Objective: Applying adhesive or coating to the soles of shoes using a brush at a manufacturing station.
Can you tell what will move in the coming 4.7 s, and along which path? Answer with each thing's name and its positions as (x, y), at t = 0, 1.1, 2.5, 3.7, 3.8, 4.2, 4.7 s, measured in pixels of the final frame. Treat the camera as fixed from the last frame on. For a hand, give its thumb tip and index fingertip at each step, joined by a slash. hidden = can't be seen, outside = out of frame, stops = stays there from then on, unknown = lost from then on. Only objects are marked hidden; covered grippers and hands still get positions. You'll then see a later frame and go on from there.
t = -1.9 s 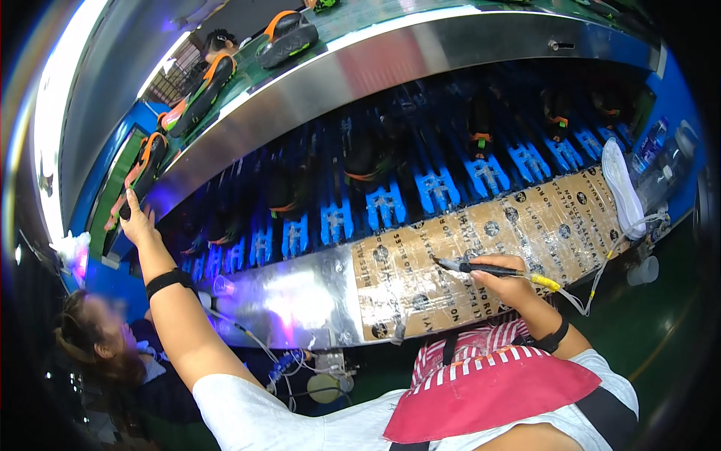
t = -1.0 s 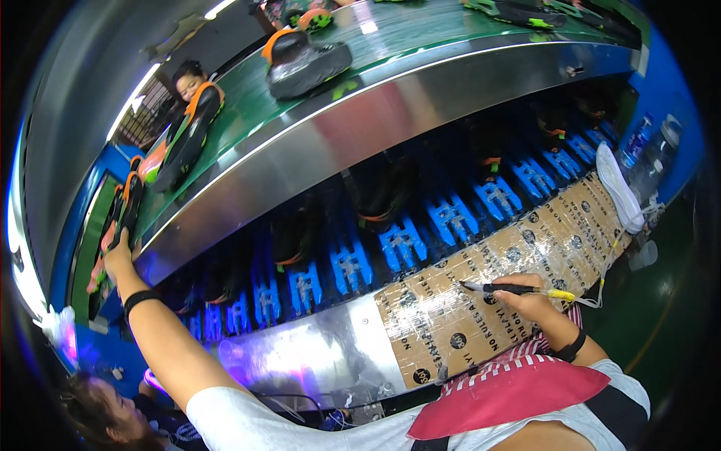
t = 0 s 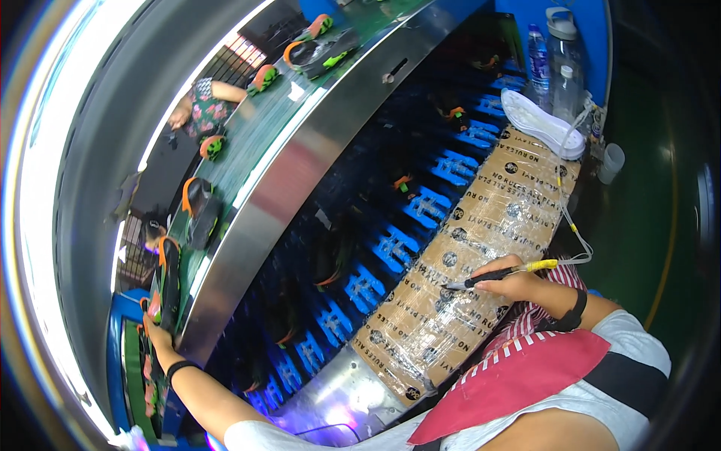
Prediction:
black shoe sole with orange and green trim: (150, 313) (348, 305) (453, 322) (418, 327) (416, 330) (397, 339) (384, 342)
black glue brush with yellow-taped feed tube: (492, 275) (522, 239) (506, 300) (492, 362) (491, 353) (492, 352) (499, 358)
left hand: (167, 304)/(154, 297) (351, 395)/(342, 396) (445, 333)/(468, 313) (426, 356)/(451, 322) (420, 356)/(448, 322) (398, 358)/(417, 323) (387, 370)/(411, 326)
right hand: (481, 286)/(476, 276) (510, 249)/(506, 237) (490, 305)/(485, 292) (476, 369)/(467, 362) (476, 364)/(469, 356) (480, 368)/(468, 361) (490, 378)/(475, 375)

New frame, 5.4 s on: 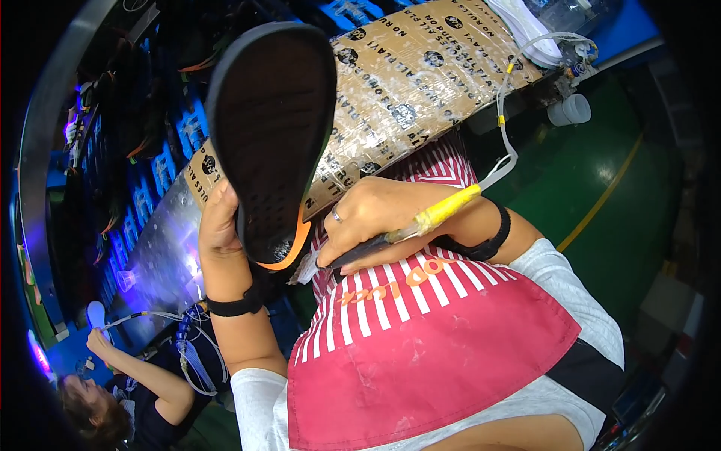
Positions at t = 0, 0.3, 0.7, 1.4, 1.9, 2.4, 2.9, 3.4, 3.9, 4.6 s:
black shoe sole with orange and green trim: (270, 141) (320, 157) (323, 172) (190, 158) (267, 201) (282, 177) hidden hidden hidden (189, 173)
black glue brush with yellow-taped feed tube: (363, 249) (365, 246) (361, 245) (365, 187) (371, 137) (349, 110) (326, 144) (314, 171) (307, 194) (325, 236)
left hand: (230, 189)/(255, 155) (269, 172)/(297, 164) (287, 171)/(309, 171) (175, 190)/(189, 153) (223, 228)/(271, 188) (243, 205)/(295, 161) unknown
right hand: (351, 273)/(328, 266) (348, 263)/(327, 258) (347, 258)/(327, 254) (346, 217)/(326, 194) (349, 152)/(335, 133) (306, 108)/(306, 93) (289, 154)/(286, 129) (278, 184)/(271, 160) (280, 217)/(267, 194) (308, 259)/(284, 242)

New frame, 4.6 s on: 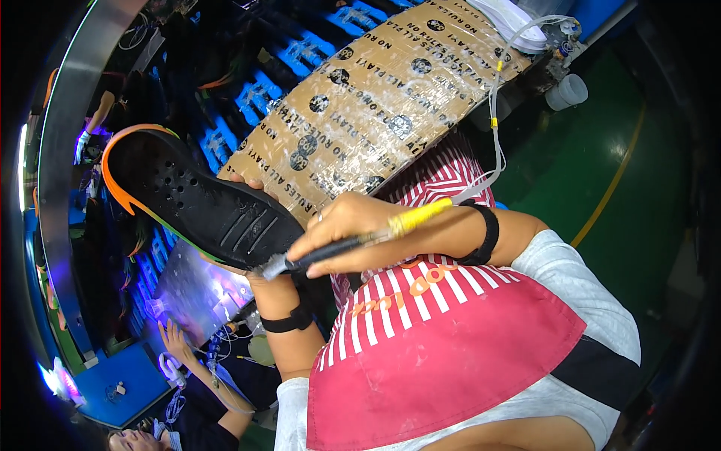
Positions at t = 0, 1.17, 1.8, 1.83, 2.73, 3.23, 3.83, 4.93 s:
black shoe sole with orange and green trim: (203, 205) (305, 199) (300, 216) (299, 217) (289, 207) (281, 201) (267, 211) (229, 213)
black glue brush with yellow-taped feed tube: (330, 250) (362, 265) (351, 253) (345, 242) (359, 194) (364, 162) (373, 130) (385, 110)
left hand: (207, 255)/(221, 184) (264, 219)/(280, 191) (257, 207)/(281, 200) (256, 209)/(278, 199) (257, 230)/(277, 205) (261, 236)/(268, 208) (234, 245)/(257, 209) (190, 291)/(200, 261)
right hand: (317, 273)/(293, 259) (355, 279)/(333, 279) (345, 271)/(327, 262) (336, 261)/(320, 249) (338, 205)/(329, 189) (341, 169)/(337, 154) (343, 142)/(339, 127) (368, 110)/(357, 105)

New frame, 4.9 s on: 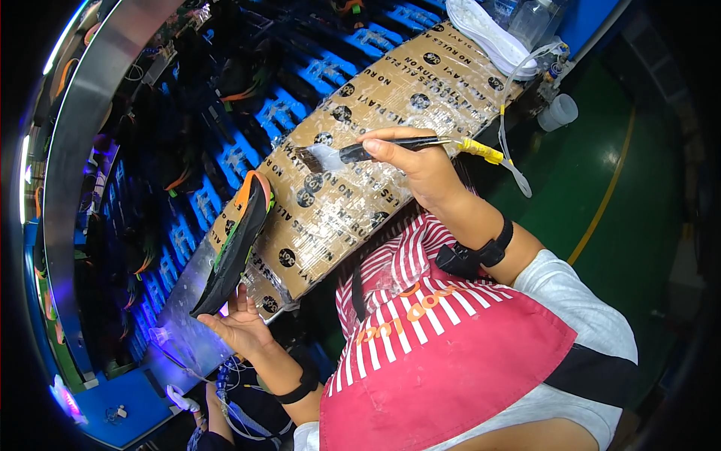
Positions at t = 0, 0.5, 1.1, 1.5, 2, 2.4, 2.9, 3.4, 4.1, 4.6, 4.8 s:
black shoe sole with orange and green trim: (237, 242) (233, 242) (217, 226) (215, 214) (213, 212) (219, 217) (222, 223) (228, 221) stops
black glue brush with yellow-taped feed tube: (385, 147) (383, 134) (417, 118) (428, 119) (432, 124) (433, 125) stops
left hand: (198, 315)/(207, 287) (199, 311)/(202, 287) (231, 243)/(173, 239) (235, 209)/(172, 205) (238, 207)/(177, 205) (253, 210)/(181, 207) (257, 214)/(181, 209) (257, 223)/(185, 218) (265, 225)/(191, 218) stops
right hand: (370, 147)/(359, 142) (382, 130)/(372, 126) (418, 111)/(406, 109) (441, 110)/(428, 111) (449, 118)/(430, 116) (451, 119)/(431, 115) stops

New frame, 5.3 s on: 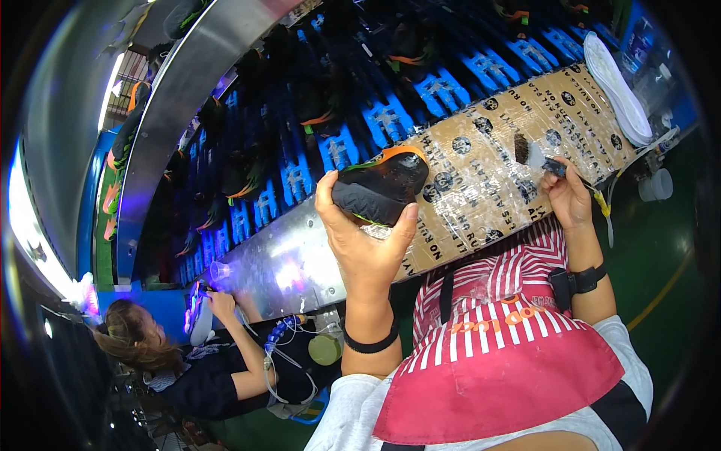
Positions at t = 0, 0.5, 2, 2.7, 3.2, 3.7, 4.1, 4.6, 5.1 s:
black glue brush with yellow-taped feed tube: (555, 168) (555, 168) (556, 169) (556, 169) (550, 165) (545, 149) (580, 116) (586, 67) (565, 60)
left hand: (409, 207)/(332, 173) (412, 206)/(334, 170) (410, 210)/(332, 174) (396, 206)/(332, 176) (386, 204)/(325, 180) (387, 207)/(327, 181) (387, 208)/(325, 182) (383, 204)/(319, 180) (389, 214)/(324, 186)
right hand: (571, 168)/(555, 157) (570, 169)/(553, 157) (570, 167)/(554, 156) (565, 167)/(550, 157) (560, 165)/(546, 156) (550, 145)/(538, 138) (582, 112)/(572, 109) (584, 58)/(575, 57) (557, 49)/(551, 49)

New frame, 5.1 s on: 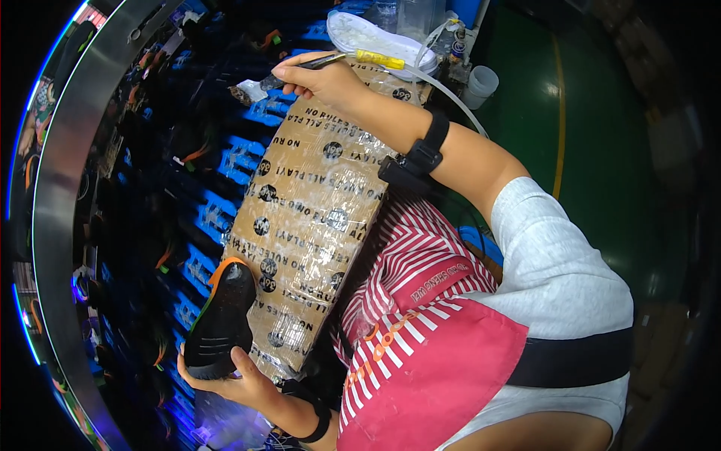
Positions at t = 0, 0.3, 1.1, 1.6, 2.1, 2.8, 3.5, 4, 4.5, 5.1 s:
black shoe sole with orange and green trim: (221, 319) (231, 330) (224, 308) (243, 308) (255, 297) (262, 288) (255, 291) (236, 303) (242, 305) (247, 314)
black glue brush with yellow-taped feed tube: (293, 73) (290, 75) (278, 104) (280, 118) (255, 139) (203, 228) (270, 286) (303, 344) (275, 290) (281, 295)
left hand: (230, 343)/(181, 351) (247, 368)/(199, 376) (218, 374)/(210, 354) (247, 371)/(226, 357) (250, 344)/(261, 316) (258, 328)/(278, 287) (254, 339)/(263, 296) (246, 352)/(244, 317) (248, 362)/(251, 318) (248, 365)/(254, 326)
right hand: (277, 73)/(276, 74) (278, 78)/(274, 76) (263, 111)/(255, 106) (268, 123)/(260, 120) (239, 150)/(228, 142) (182, 260)/(179, 245) (256, 305)/(244, 291) (294, 349)/(277, 341) (274, 322)/(272, 316) (277, 321)/(264, 311)

